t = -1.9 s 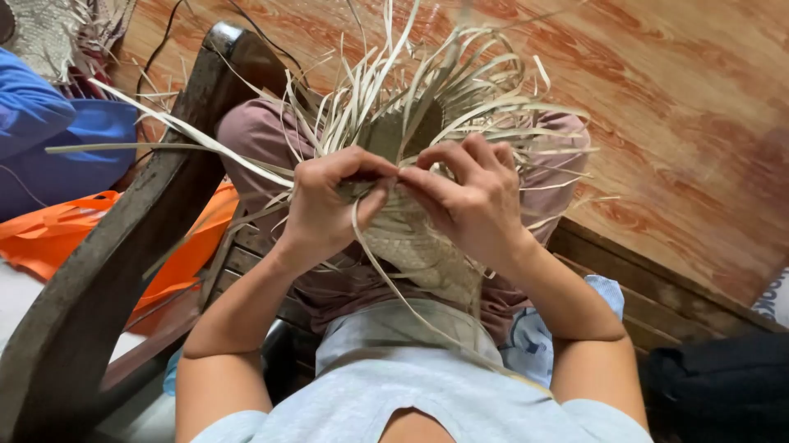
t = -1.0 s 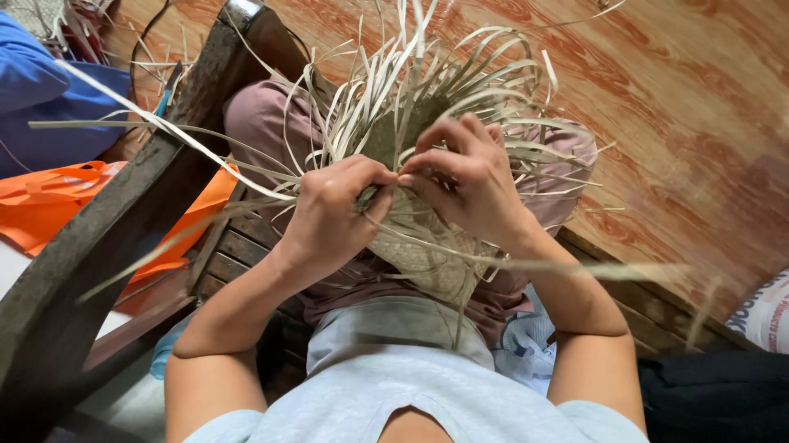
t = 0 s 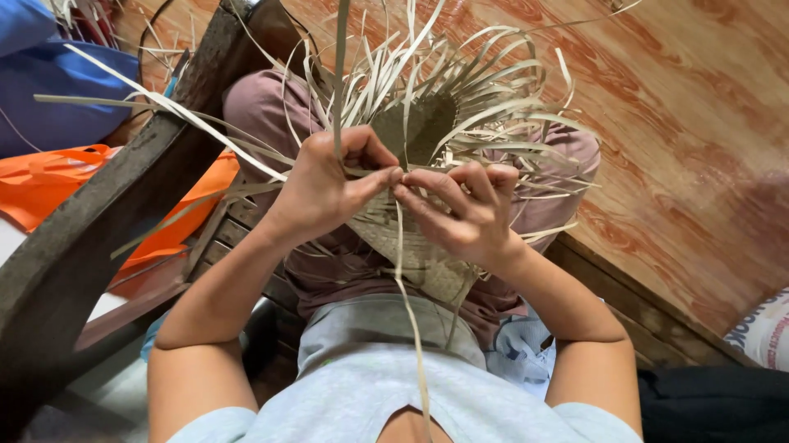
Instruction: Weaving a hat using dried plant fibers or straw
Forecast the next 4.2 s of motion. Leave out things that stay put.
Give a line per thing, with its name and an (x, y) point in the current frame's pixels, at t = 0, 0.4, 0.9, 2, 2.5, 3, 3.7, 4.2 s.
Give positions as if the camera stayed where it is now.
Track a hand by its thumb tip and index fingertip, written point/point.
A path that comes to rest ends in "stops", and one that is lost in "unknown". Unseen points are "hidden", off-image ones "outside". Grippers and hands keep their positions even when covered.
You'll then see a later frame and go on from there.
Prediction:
partly woven straw hat: (414, 197) (416, 196) (421, 191) (432, 190) (436, 184) (442, 184) (431, 187) (423, 190)
left hand: (395, 176)/(397, 168) (395, 172)/(382, 147) (402, 165)/(386, 145) (426, 163)/(417, 143) (411, 160)/(399, 133) (413, 157)/(405, 142) (407, 150)/(405, 130) (404, 154)/(398, 123)
right hand: (409, 191)/(401, 192) (421, 181)/(414, 177) (423, 186)/(413, 185) (430, 142)/(428, 139) (442, 157)/(445, 151) (433, 158)/(432, 146) (413, 150)/(412, 128) (417, 180)/(422, 181)

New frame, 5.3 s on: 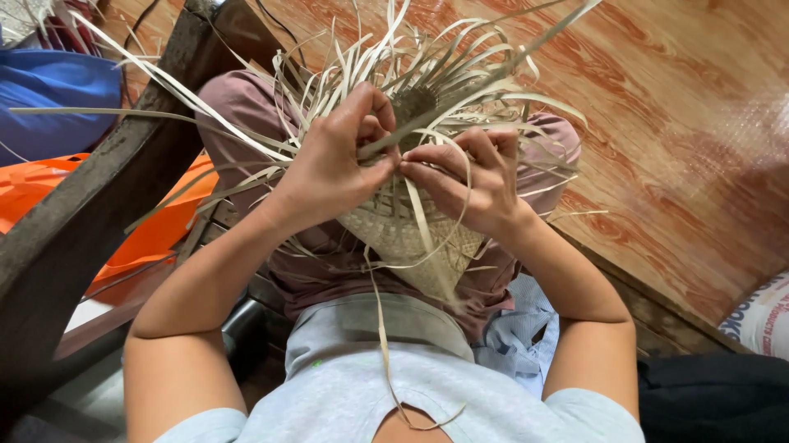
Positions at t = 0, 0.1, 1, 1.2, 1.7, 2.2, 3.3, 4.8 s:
left hand: (386, 161)/(390, 127) (392, 159)/(390, 126) (402, 169)/(410, 138) (397, 162)/(407, 131) (410, 163)/(406, 119) (389, 149)/(396, 111) (396, 151)/(398, 135) (384, 132)/(386, 133)
right hand: (407, 169)/(403, 162) (401, 166)/(408, 155) (425, 135)/(423, 129) (430, 145)/(420, 148) (417, 142)/(423, 138) (406, 179)/(399, 178) (418, 172)/(432, 153) (409, 148)/(416, 152)

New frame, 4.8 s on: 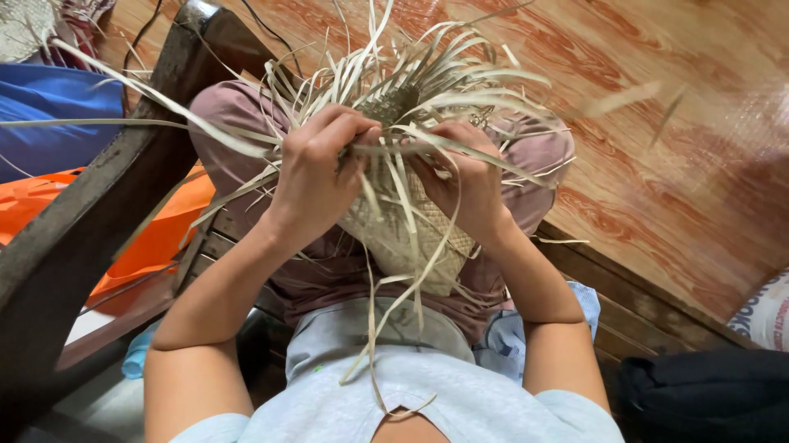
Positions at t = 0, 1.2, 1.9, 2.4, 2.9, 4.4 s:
left hand: (374, 132)/(377, 133) (369, 148)/(363, 146) (370, 155)/(348, 149) (374, 156)/(346, 149) (378, 168)/(381, 155) (384, 174)/(378, 181)
right hand: (401, 147)/(407, 150) (393, 172)/(385, 153) (394, 164)/(392, 159) (390, 181)/(389, 172) (395, 177)/(394, 164) (381, 195)/(398, 199)

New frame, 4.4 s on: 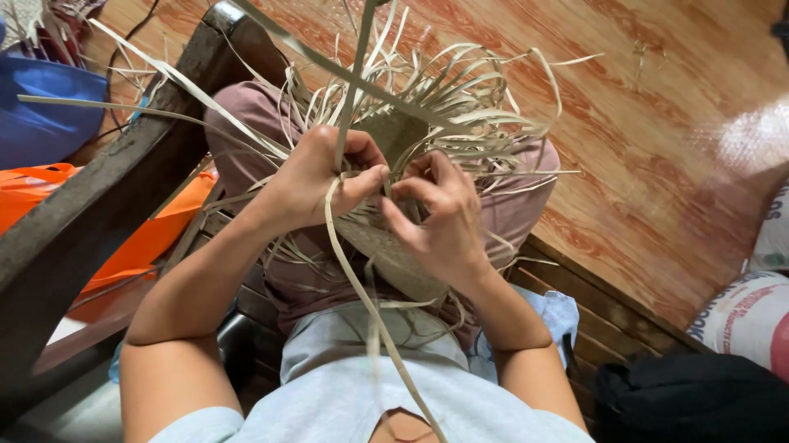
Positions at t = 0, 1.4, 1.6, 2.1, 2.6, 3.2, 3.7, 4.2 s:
right hand: (380, 198)/(396, 202) (397, 182)/(399, 182) (396, 180)/(400, 184) (402, 174)/(403, 167) (399, 179)/(398, 176) (394, 168)/(397, 166) (404, 173)/(403, 170) (434, 162)/(428, 169)

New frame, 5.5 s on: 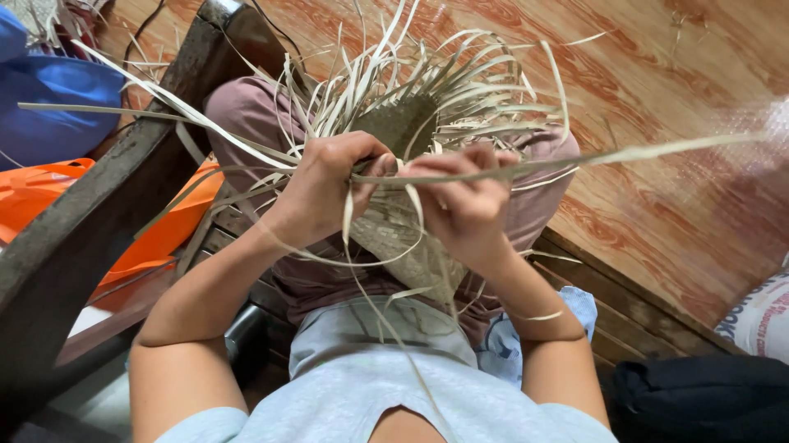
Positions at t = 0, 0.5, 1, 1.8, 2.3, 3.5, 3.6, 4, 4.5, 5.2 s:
left hand: (384, 161)/(386, 166) (387, 170)/(384, 175) (388, 157)/(380, 182) (392, 156)/(388, 171) (395, 172)/(396, 169) (403, 158)/(400, 172) (403, 154)/(399, 165) (402, 155)/(395, 172) (409, 170)/(402, 180) (402, 162)/(404, 163)
right hand: (410, 174)/(402, 176) (405, 195)/(387, 190) (401, 184)/(396, 177) (407, 186)/(400, 168) (407, 145)/(402, 141) (421, 189)/(421, 181) (416, 185)/(419, 178) (430, 174)/(421, 168) (434, 177)/(423, 173) (433, 153)/(421, 154)

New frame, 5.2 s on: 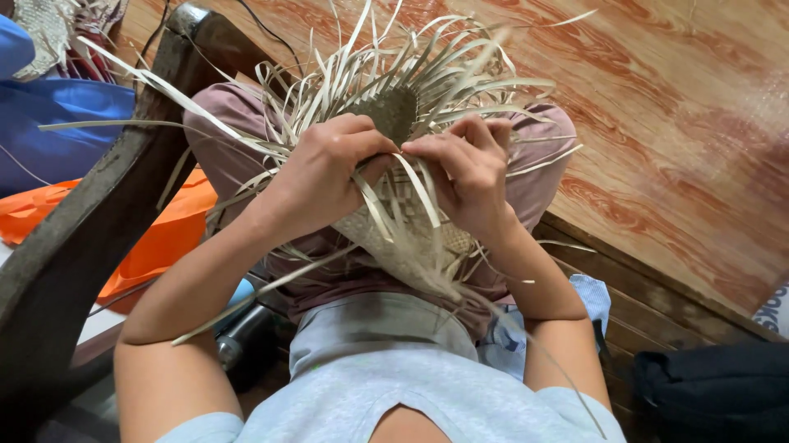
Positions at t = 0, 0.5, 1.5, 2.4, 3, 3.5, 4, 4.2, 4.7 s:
left hand: (386, 158)/(388, 158) (376, 162)/(386, 153) (389, 166)/(398, 155) (375, 176)/(385, 164) (394, 166)/(398, 159) (405, 157)/(395, 102) (404, 174)/(391, 104) (400, 186)/(386, 103) (411, 184)/(379, 111)
right hand: (414, 146)/(403, 149) (513, 101)/(527, 92) (427, 144)/(425, 143) (403, 201)/(397, 193) (518, 131)/(535, 109) (439, 142)/(457, 136) (398, 192)/(393, 173) (378, 199)/(379, 179) outside

